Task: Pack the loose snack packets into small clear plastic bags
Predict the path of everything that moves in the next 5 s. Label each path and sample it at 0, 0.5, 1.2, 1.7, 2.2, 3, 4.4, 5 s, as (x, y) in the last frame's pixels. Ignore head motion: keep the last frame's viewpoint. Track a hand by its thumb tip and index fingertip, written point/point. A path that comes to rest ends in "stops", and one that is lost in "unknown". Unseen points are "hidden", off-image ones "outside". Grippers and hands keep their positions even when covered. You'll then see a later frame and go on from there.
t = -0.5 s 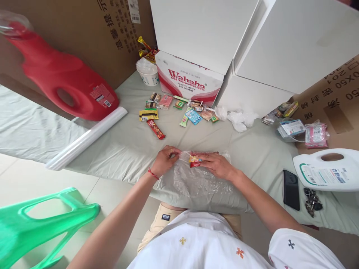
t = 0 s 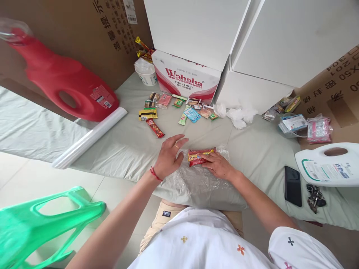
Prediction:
clear plastic wrap sheet: (200, 174) (199, 175) (205, 166) (205, 167) (203, 167) (201, 168) (206, 167) (204, 167)
left hand: (182, 151)/(187, 140) (168, 158)/(168, 156) (183, 147)/(182, 139) (196, 158)/(198, 137) (164, 167)/(168, 158) (181, 167)/(177, 166) (199, 168)/(199, 141) (189, 163)/(187, 142)

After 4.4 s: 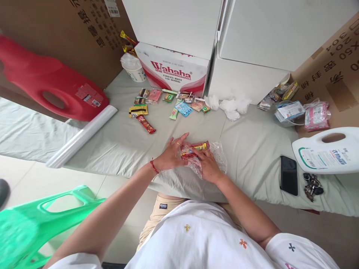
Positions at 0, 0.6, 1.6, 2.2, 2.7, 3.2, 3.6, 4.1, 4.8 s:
clear plastic wrap sheet: (197, 160) (196, 160) (194, 161) (202, 159) (200, 158) (202, 162) (203, 165) (203, 167) (198, 165)
left hand: (190, 161)/(189, 134) (181, 157)/(178, 137) (166, 151)/(165, 152) (189, 141)/(196, 141) (195, 151)/(198, 144) unknown
right hand: (194, 165)/(187, 159) (197, 164)/(186, 158) (196, 163)/(189, 150) (196, 163)/(187, 157) (194, 164)/(186, 157) (225, 148)/(225, 130) (224, 143)/(223, 144) (213, 162)/(207, 151) (212, 173)/(208, 174)

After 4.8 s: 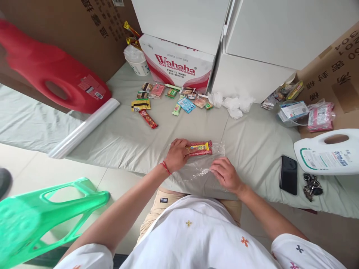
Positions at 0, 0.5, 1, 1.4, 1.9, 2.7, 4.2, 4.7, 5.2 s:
red and yellow snack bar bundle: (199, 149) (194, 150) (192, 149) (197, 149) (204, 150) (204, 150) (198, 150) (189, 149) (190, 152)
clear plastic wrap sheet: (199, 161) (194, 151) (191, 149) (197, 149) (205, 149) (205, 149) (198, 150) (185, 148) (189, 151)
left hand: (188, 152)/(198, 151) (188, 151)/(193, 152) (174, 142)/(174, 144) (190, 146)/(195, 140) (199, 149)/(202, 142) (200, 150)/(203, 143) (199, 150)/(198, 140) (165, 147)/(161, 142) (178, 149)/(173, 151)
right hand: (213, 170)/(209, 170) (202, 136)/(201, 139) (204, 137)/(202, 139) (204, 137)/(201, 138) (220, 133)/(219, 136) (212, 140)/(213, 145) (201, 143)/(198, 138) (196, 151)/(194, 142) (197, 154)/(194, 146)

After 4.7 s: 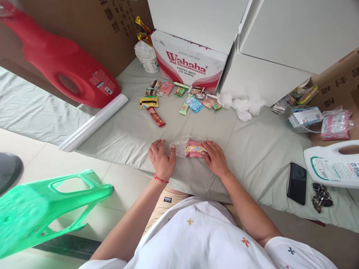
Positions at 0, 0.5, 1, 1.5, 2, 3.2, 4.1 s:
red and yellow snack bar bundle: (195, 149) (196, 152) (201, 150) (201, 152) (198, 151) (194, 163) (205, 170)
clear plastic wrap sheet: (192, 149) (195, 152) (200, 148) (201, 150) (199, 150) (194, 163) (205, 170)
left hand: (172, 147)/(168, 141) (184, 149)/(179, 151) (201, 152)/(203, 150) (201, 154)/(204, 146) (202, 156)/(203, 145) (195, 153)/(193, 143) (208, 157)/(204, 150)
right hand: (203, 152)/(201, 143) (203, 156)/(201, 147) (203, 156)/(201, 148) (204, 156)/(204, 144) (203, 161)/(197, 151) (201, 158)/(189, 164) (210, 173)/(206, 170)

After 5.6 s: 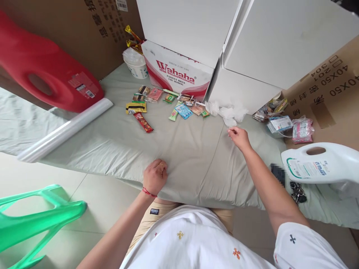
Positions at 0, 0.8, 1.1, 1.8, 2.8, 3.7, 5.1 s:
round wad of plastic: (213, 108) (206, 124) (200, 131) (204, 119) stops
white paper cup: (137, 69) (137, 69) (137, 69) (137, 69) (137, 69) (134, 76) (178, 136)
large crumpled plastic bag: (134, 58) (134, 58) (134, 58) (134, 58) (134, 58) (130, 66) (176, 130)
red snack bar: (143, 123) (143, 123) (143, 123) (146, 128) (183, 119) stops
yellow and black snack packet: (136, 107) (136, 107) (136, 107) (146, 106) (179, 115) stops
pink snack packet: (155, 93) (155, 93) (155, 93) (155, 93) (173, 101) stops
green and black snack packet: (139, 97) (139, 97) (139, 97) (139, 95) (167, 116) stops
left hand: (161, 170)/(165, 172) (163, 167)/(167, 169) (176, 156)/(179, 155) (144, 100)/(141, 98) (169, 95)/(167, 96) (138, 87)/(139, 87) (172, 147)/(180, 142)
right hand: (228, 130)/(227, 132) (211, 129)/(213, 130) (205, 135)/(207, 136) (202, 140)/(199, 141) (202, 140)/(199, 141) (202, 141)/(199, 140) (184, 143)/(175, 134)

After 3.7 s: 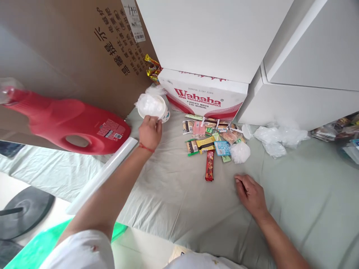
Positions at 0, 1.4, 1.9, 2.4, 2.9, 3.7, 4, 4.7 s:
white paper cup: (155, 110) (208, 188) (202, 185) (200, 183) (207, 187) (218, 187) (222, 187) (344, 210)
large crumpled plastic bag: (151, 103) (206, 185) (248, 155) (297, 121) (259, 130) (268, 137) stops
small crumpled plastic piece: hidden hidden hidden (203, 181) (209, 189) (215, 184) (273, 125) hidden
left hand: (160, 121)/(162, 120) (203, 208)/(213, 205) (195, 205)/(202, 203) (194, 204)/(201, 203) (199, 211)/(211, 208) (211, 208)/(223, 206) (212, 208)/(225, 207) (223, 204)/(231, 201)
right hand: (238, 181)/(233, 179) (216, 193)/(204, 182) unknown

